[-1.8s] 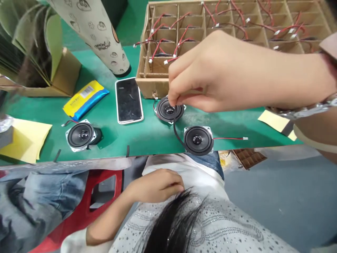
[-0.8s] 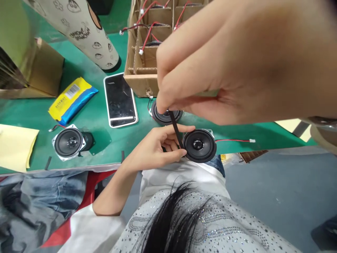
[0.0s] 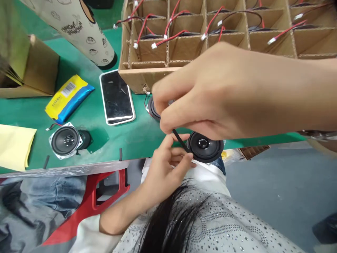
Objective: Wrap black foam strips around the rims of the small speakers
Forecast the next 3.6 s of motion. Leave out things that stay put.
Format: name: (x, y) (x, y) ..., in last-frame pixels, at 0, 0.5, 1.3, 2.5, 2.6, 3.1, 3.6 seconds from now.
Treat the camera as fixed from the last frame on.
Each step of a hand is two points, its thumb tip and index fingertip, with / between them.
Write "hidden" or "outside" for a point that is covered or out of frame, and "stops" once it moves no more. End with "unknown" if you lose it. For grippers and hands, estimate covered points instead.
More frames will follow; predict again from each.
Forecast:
small black speaker: (205, 145) (205, 144) (203, 147) (203, 153) (203, 153) (203, 152) (202, 149)
black foam strip: (181, 141) (183, 136) (185, 140) (185, 149) (185, 149) (187, 147) (185, 139)
left hand: (195, 152)/(189, 139) (194, 157)/(193, 151) (197, 143)/(187, 136) (185, 152)/(179, 152) (186, 158)/(184, 161) (188, 155)/(192, 161) (189, 148)/(192, 156)
right hand: (190, 112)/(181, 122) (194, 108)/(189, 118) (192, 130)/(190, 132) (192, 141)/(198, 148) (188, 140)/(193, 144) (190, 136)/(193, 139) (194, 134)/(197, 137)

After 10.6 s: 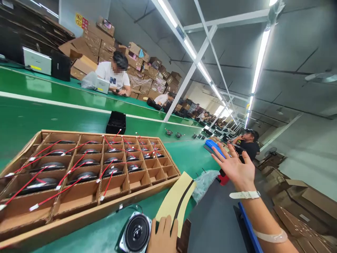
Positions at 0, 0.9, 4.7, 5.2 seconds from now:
black foam strip: hidden (202, 172) outside (77, 218)
right hand: (244, 150)/(228, 143) (220, 169)/(194, 164) (109, 190)/(100, 184) (109, 170)/(102, 174)

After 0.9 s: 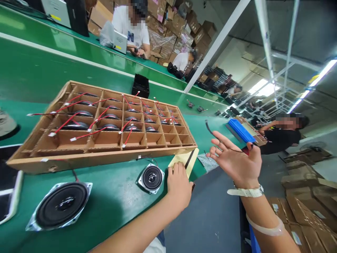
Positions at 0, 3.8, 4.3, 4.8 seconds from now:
black foam strip: (224, 143) (88, 177) (100, 152) (61, 184)
right hand: (250, 143)/(214, 134) (126, 138)/(118, 131) (124, 119)/(119, 123) (58, 150)/(49, 146)

